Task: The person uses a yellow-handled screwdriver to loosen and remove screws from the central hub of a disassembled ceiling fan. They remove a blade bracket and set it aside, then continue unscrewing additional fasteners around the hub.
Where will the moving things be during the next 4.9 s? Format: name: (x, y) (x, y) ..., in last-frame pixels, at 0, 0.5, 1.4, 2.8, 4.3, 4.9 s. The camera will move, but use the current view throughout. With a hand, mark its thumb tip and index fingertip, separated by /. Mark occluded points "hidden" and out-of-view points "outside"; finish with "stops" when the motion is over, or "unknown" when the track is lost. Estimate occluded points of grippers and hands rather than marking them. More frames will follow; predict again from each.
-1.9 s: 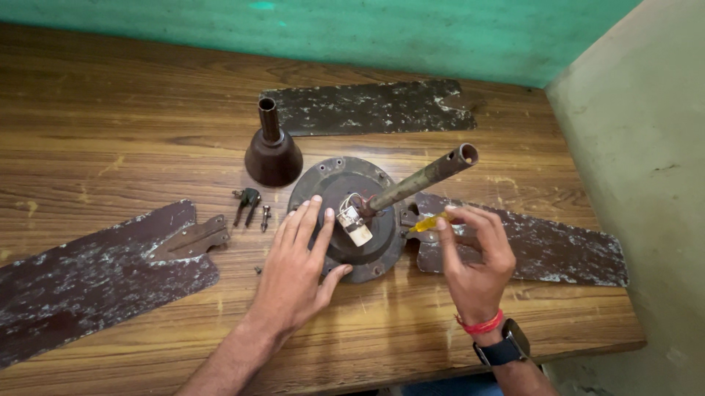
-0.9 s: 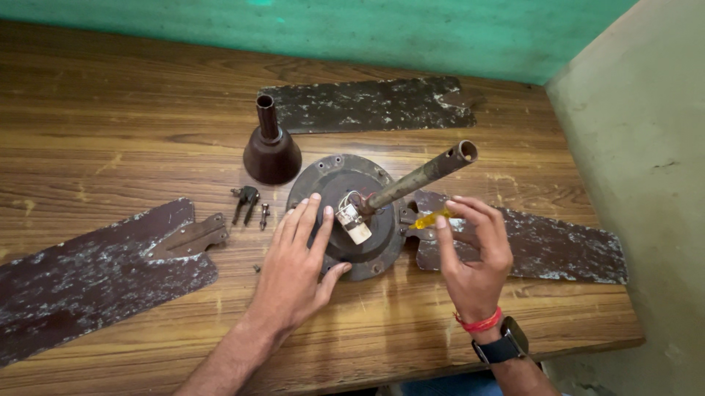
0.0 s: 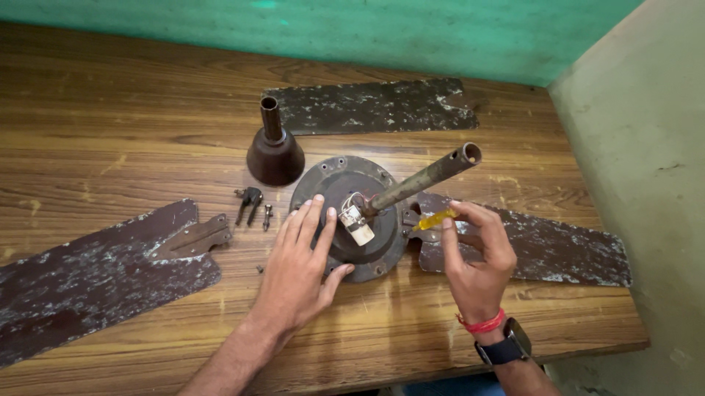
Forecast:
right hand: (447, 221)/(454, 202) (446, 223)/(453, 203) (441, 221)/(452, 204) (442, 223)/(456, 201) (409, 232)/(415, 223) (407, 234)/(409, 223)

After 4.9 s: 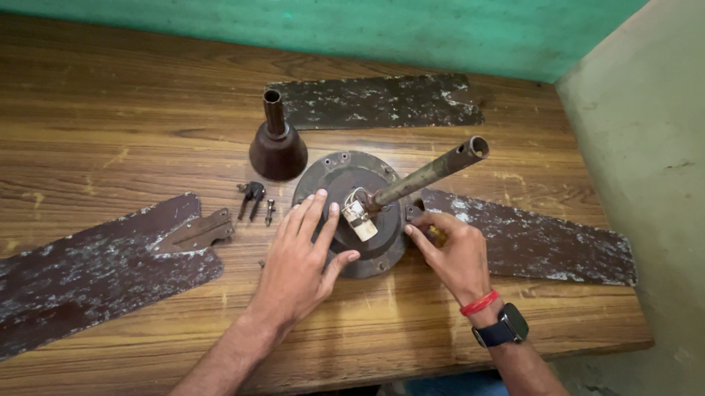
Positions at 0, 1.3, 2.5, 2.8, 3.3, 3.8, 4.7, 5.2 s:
yellow-handled screwdriver: (436, 232) (431, 234) (338, 318) (340, 320) (337, 311) (415, 282) (438, 235) (447, 220)
small blade screw: (409, 225) (408, 228) (311, 311) (312, 311) (308, 308) hidden hidden (300, 304)
left hand: (356, 256)/(330, 206) (358, 258)/(330, 207) (337, 240)/(330, 212) (341, 243)/(330, 212) (340, 244)/(331, 215) (336, 248)/(329, 212) stops
right hand: (411, 231)/(414, 220) (415, 235)/(409, 224) (316, 320)/(315, 308) (321, 320)/(324, 308) (314, 310)/(322, 304) (391, 266)/(393, 262) (422, 243)/(422, 208) (429, 225)/(435, 197)

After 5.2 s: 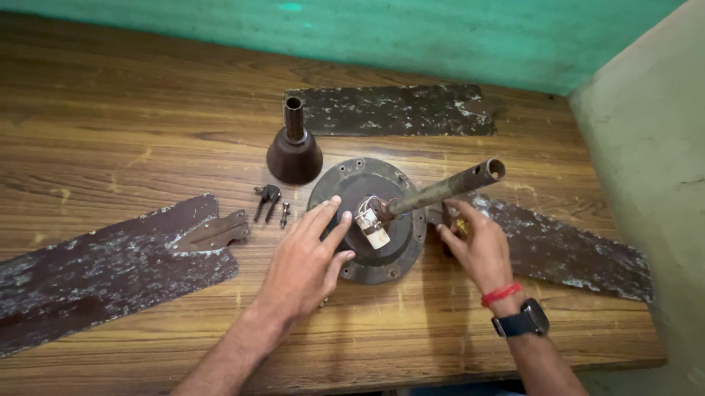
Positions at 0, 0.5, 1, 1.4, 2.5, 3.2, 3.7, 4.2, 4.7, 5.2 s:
yellow-handled screwdriver: (460, 227) (454, 226) (454, 232) (450, 239) (445, 242) (446, 241) (448, 240) (458, 230) (447, 235) (447, 239)
left hand: (351, 256)/(347, 216) (349, 256)/(345, 216) (350, 256)/(347, 217) (348, 257)/(346, 217) (347, 258)/(345, 218) (310, 228)/(306, 205) (313, 227)/(308, 206) (355, 245)/(330, 203) (355, 261)/(335, 210) (356, 259)/(334, 210)
right hand: (442, 231)/(448, 203) (438, 228)/(444, 204) (433, 228)/(436, 207) (431, 235)/(432, 212) (426, 238)/(427, 216) (428, 239)/(429, 215) (432, 240)/(432, 218) (447, 219)/(446, 210) (429, 227)/(431, 213) (429, 230)/(430, 215)

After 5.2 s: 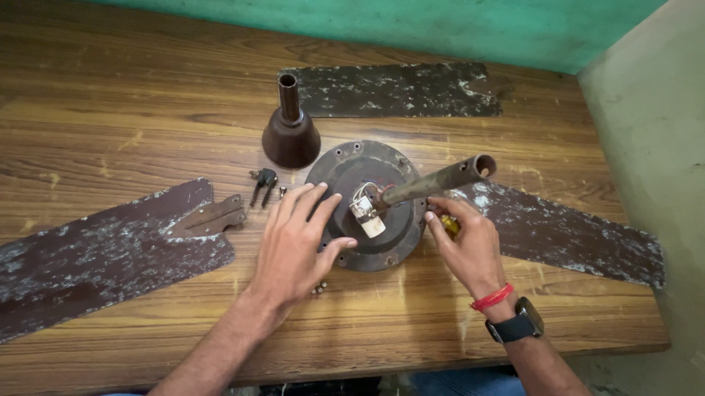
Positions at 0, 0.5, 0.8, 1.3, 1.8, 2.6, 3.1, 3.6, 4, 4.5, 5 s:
left hand: (355, 244)/(333, 194) (365, 246)/(324, 195) (360, 240)/(321, 194) (351, 232)/(319, 194) (355, 238)/(328, 192) (367, 244)/(348, 202) (363, 239)/(332, 192) (362, 236)/(334, 192) (361, 229)/(326, 185) (367, 229)/(334, 186) (367, 234)/(350, 193)

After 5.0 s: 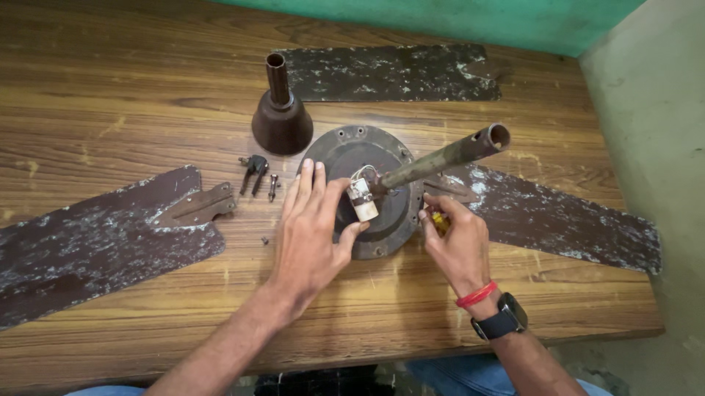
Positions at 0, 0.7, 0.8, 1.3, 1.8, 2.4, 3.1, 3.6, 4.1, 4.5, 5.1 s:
yellow-handled screwdriver: (438, 221) (442, 216) (444, 213) (455, 197) (473, 197) (452, 214) (454, 213) (453, 209) (453, 210) (455, 211) (346, 293)
worn brown fan blade with bracket: (540, 215) (543, 214) (545, 212) (546, 215) (549, 214) (534, 235) (536, 233) (537, 232) (537, 232) stops
left hand: (364, 223)/(347, 180) (360, 219)/(340, 176) (360, 221)/(339, 178) (377, 256)/(332, 172) (365, 262)/(327, 174) (365, 266)/(328, 174) (370, 263)/(332, 173) (371, 263)/(332, 176) (372, 265)/(332, 175) (379, 241)/(332, 172) (340, 195)/(329, 180)
right hand: (425, 214)/(428, 196) (427, 209)/(428, 190) (429, 207)/(429, 188) (432, 200)/(445, 175) (445, 206)/(456, 179) (420, 226)/(434, 193) (426, 219)/(433, 193) (429, 216)/(433, 190) (429, 218)/(432, 190) (426, 218)/(433, 191) (328, 286)/(325, 272)

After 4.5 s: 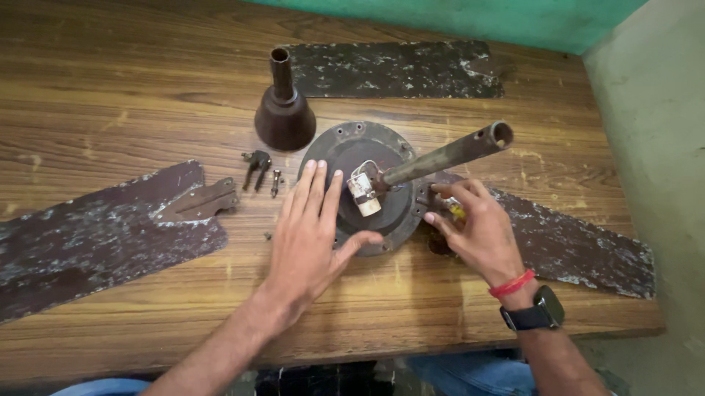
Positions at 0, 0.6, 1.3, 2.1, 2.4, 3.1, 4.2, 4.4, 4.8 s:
yellow-handled screwdriver: (456, 211) (346, 292) (365, 298) (460, 206) (456, 209) (451, 216) (450, 209) stops
left hand: (380, 241)/(333, 171) (341, 194)/(330, 179) (356, 215)/(354, 197) (376, 253)/(405, 221) (372, 251)/(406, 224) (379, 253)/(398, 221) (375, 246)/(411, 217) (376, 244)/(410, 214) (373, 240)/(406, 209)
right hand: (427, 218)/(434, 191) (328, 285)/(325, 271) (344, 286)/(348, 278) (434, 201)/(440, 188) (424, 216)/(433, 187) (422, 218)/(431, 190) (425, 213)/(430, 179) stops

